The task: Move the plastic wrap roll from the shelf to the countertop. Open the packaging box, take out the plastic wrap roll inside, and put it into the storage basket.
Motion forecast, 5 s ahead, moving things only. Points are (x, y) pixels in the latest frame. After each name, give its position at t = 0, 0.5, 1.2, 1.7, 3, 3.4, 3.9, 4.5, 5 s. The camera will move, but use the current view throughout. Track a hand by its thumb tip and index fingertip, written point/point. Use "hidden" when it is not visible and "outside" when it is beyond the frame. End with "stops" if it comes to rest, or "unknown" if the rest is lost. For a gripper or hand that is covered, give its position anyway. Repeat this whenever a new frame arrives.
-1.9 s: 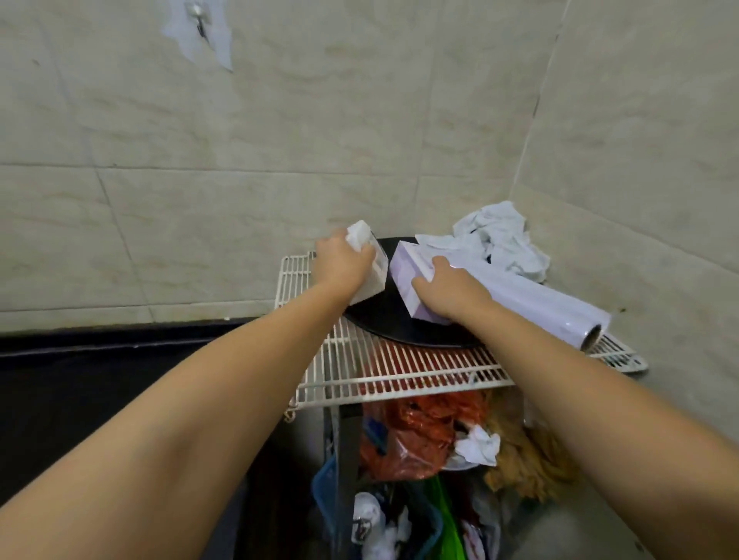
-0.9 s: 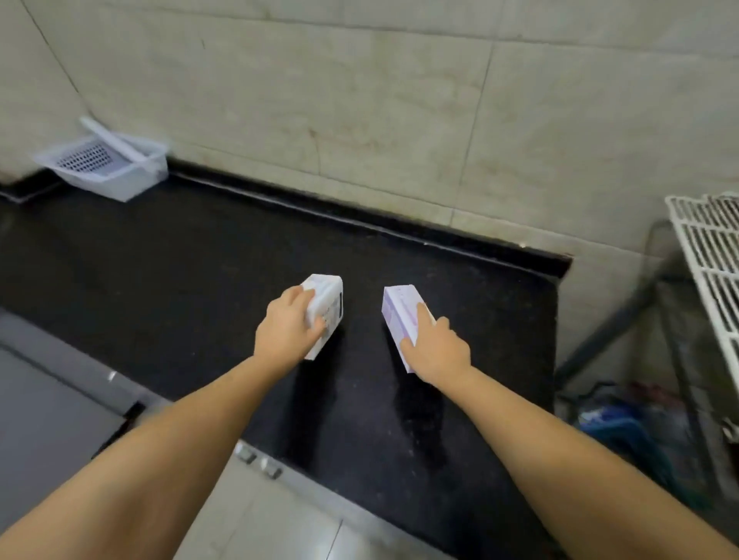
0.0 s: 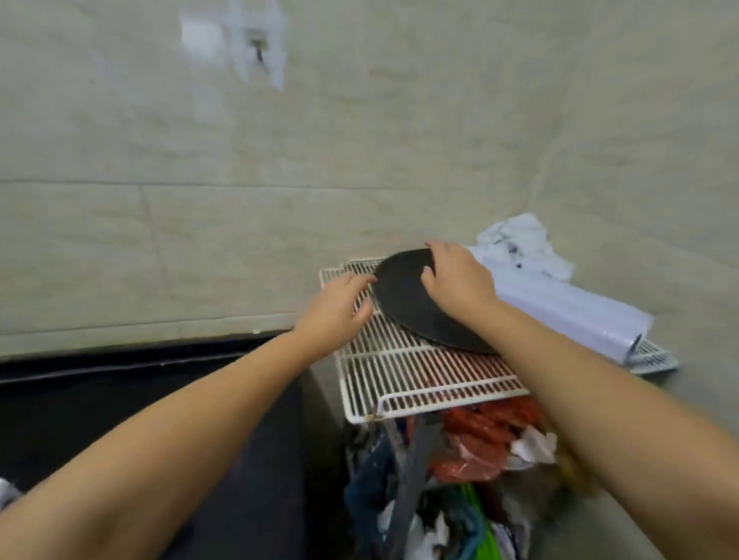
purple and white carton: hidden hidden (144, 479) (144, 479) outside hidden hidden outside outside
thick plastic wrap roll: (560, 308) (559, 295) (534, 270) (231, 261) outside outside outside outside outside
printed paper wrapper: (560, 311) (580, 294) (552, 271) (214, 269) outside outside outside outside outside
left hand: (369, 298)/(372, 278) (472, 323)/(465, 316) (465, 315)/(460, 312) (175, 334)/(183, 332) outside unknown
right hand: (426, 266)/(429, 243) (511, 311)/(510, 263) (503, 267)/(522, 255) (217, 264)/(247, 254) outside outside outside outside outside

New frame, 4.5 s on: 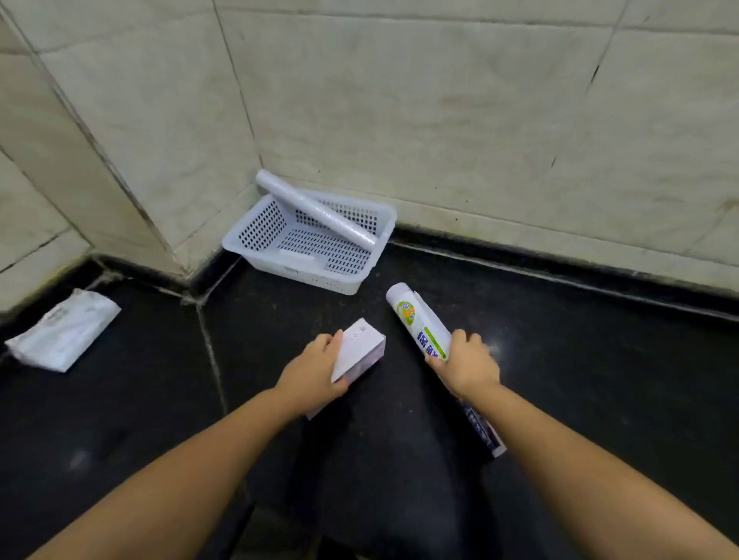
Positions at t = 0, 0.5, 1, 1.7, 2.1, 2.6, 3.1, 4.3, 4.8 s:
purple and white carton: (349, 360) (349, 340) (368, 293) (362, 291) (370, 282) (372, 271) (386, 269) (388, 254) (365, 268)
thick plastic wrap roll: (445, 365) (458, 385) (468, 391) stops
printed paper wrapper: (445, 369) (458, 391) (455, 401) stops
bundle of small plastic rolls: hidden hidden hidden hidden hidden hidden hidden (431, 243) (420, 277)
left hand: (352, 370)/(338, 325) (368, 352)/(355, 326) (392, 314)/(391, 268) (405, 318)/(411, 275) (396, 310)/(407, 262) (403, 298)/(418, 250) (410, 302)/(420, 240) (408, 280)/(406, 220) (404, 291)/(404, 239)
right hand: (426, 355)/(455, 340) (421, 354)/(457, 345) (396, 292)/(420, 257) (413, 300)/(405, 275) (408, 281)/(403, 263) (435, 272)/(409, 262) (425, 271)/(419, 238) (425, 250)/(432, 210) (406, 267)/(410, 265)

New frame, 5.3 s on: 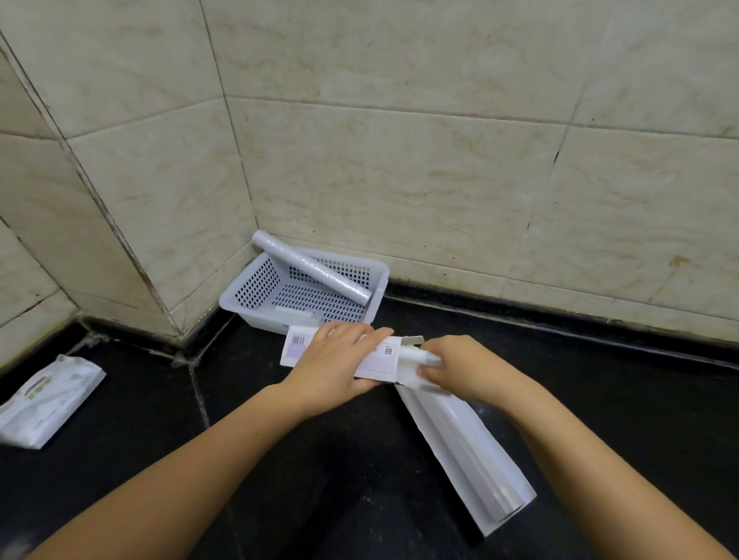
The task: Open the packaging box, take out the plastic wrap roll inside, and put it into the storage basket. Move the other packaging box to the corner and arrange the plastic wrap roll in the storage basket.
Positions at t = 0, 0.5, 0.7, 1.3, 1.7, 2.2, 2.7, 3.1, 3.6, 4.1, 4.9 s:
purple and white carton: (346, 353) (307, 418) stops
thick plastic wrap roll: (468, 448) (468, 448) (468, 448) (468, 448) (468, 448) (468, 448) (468, 448) (451, 431) (440, 293) (308, 271) (308, 278)
printed paper wrapper: (456, 460) (456, 460) (456, 460) (456, 460) (456, 460) (456, 460) (456, 460) (442, 466) (433, 427) stops
bundle of small plastic rolls: (416, 365) (384, 320) (371, 295) (314, 281) (295, 295) (308, 303) stops
small white plastic bag roll: (291, 314) (291, 314) (291, 314) (299, 329) (291, 319) (296, 328) (277, 309) stops
left hand: (380, 372)/(389, 325) (347, 407)/(335, 369) (305, 306)/(309, 309) (279, 323)/(293, 317) (275, 314)/(278, 314) (279, 324)/(287, 319) (329, 288)/(337, 293) (388, 413)/(395, 412) (360, 327)/(368, 324) (292, 313)/(282, 330) (349, 285)/(339, 298)
right hand: (424, 369)/(426, 377) (412, 333)/(405, 340) (396, 307)/(390, 316) (335, 286)/(329, 288) (317, 300)/(311, 304) (330, 312)/(331, 303) (406, 308)/(397, 314) (440, 423)/(450, 388) (417, 292)/(421, 263) (303, 275)/(305, 249) (404, 262)/(415, 237)

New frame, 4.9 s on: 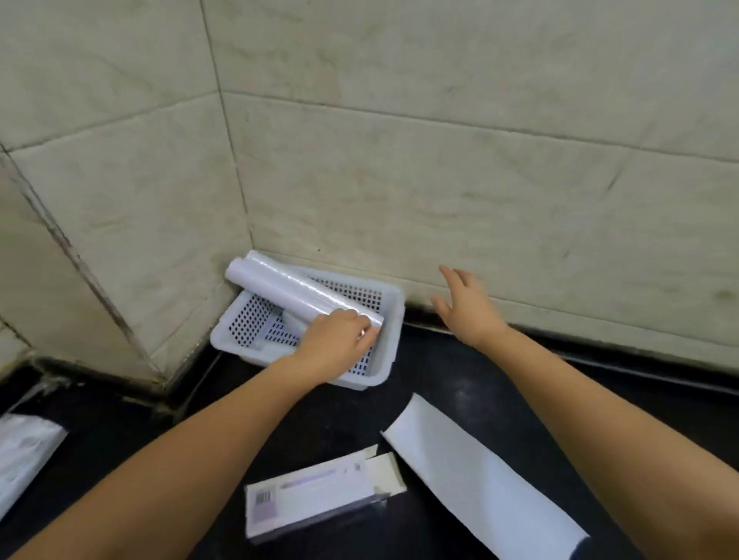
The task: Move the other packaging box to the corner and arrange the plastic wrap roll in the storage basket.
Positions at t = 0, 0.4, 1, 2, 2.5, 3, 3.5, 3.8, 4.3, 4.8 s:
white boxy tissue pack: hidden outside outside (464, 536) (110, 528) (50, 463) (9, 432) (28, 425) stops
soft crumpled white tissue pack: (23, 455) (23, 455) (23, 455) (23, 455) (23, 455) outside outside outside outside outside
left hand: (374, 326)/(361, 340) (662, 469)/(638, 465) outside outside outside outside outside outside (99, 423)/(98, 385) (264, 330)/(268, 336)
right hand: (433, 296)/(444, 266) (729, 496)/(738, 470) outside (449, 516)/(466, 431) (117, 502)/(149, 476) (86, 482)/(69, 427) (31, 428)/(27, 381) (50, 422)/(86, 367) (171, 398)/(174, 386) (318, 339)/(312, 345)

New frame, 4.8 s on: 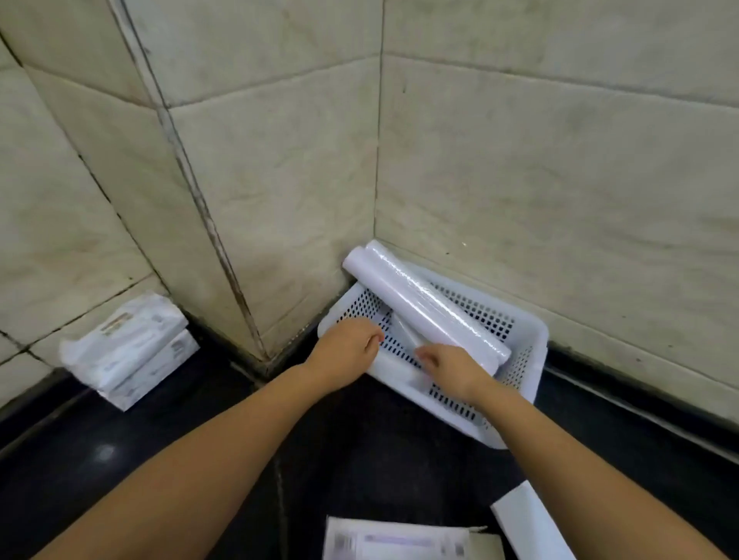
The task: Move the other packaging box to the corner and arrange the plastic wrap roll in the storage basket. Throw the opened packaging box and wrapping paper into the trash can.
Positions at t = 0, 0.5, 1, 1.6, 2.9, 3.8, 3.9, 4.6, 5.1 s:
purple and white carton: (402, 542) (402, 542) (402, 542) (402, 542) hidden (415, 530) (408, 528) outside hidden
thick plastic wrap roll: (420, 312) (420, 312) (420, 312) (420, 312) (441, 290) (433, 289) (433, 289) (433, 289) hidden
printed paper wrapper: (531, 525) (531, 525) (531, 525) (531, 525) (531, 525) outside outside hidden hidden
bundle of small plastic rolls: (409, 335) (409, 335) (437, 377) (389, 352) (412, 369) (412, 369) (412, 369) hidden hidden
left hand: (374, 336)/(376, 342) (393, 343)/(424, 327) (406, 355)/(435, 336) (359, 317)/(365, 325) (436, 352)/(437, 322) outside/(445, 508) outside/(422, 528) unknown
right hand: (430, 360)/(420, 363) (401, 381)/(408, 381) (457, 382)/(444, 376) (412, 369)/(407, 376) (455, 311)/(459, 280) outside outside unknown

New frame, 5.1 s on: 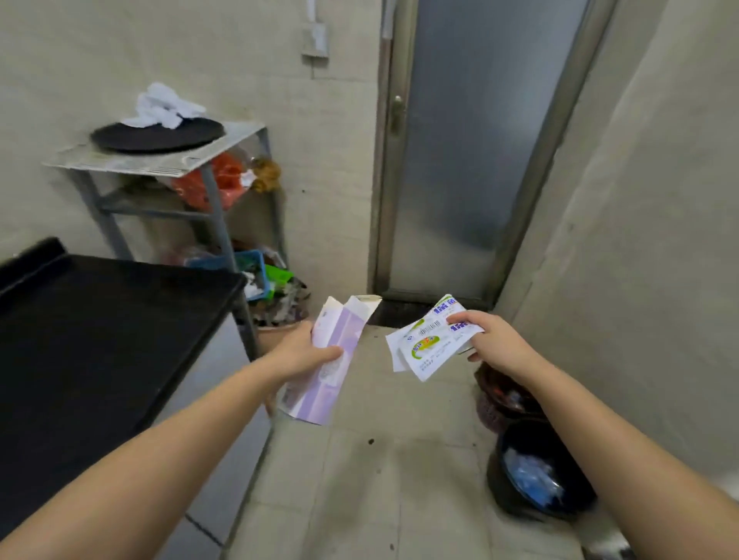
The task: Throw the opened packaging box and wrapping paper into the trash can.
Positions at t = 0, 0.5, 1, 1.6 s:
purple and white carton: (327, 363) (495, 330) (536, 423) (522, 474)
printed paper wrapper: (432, 338) (603, 360) (599, 423) (554, 473)
left hand: (342, 347)/(329, 336) (516, 322)/(506, 311) (554, 405)/(524, 399) (530, 466)/(508, 456)
right hand: (480, 340)/(446, 323) (633, 377)/(623, 356) (601, 431)/(602, 429) (549, 490)/(550, 482)

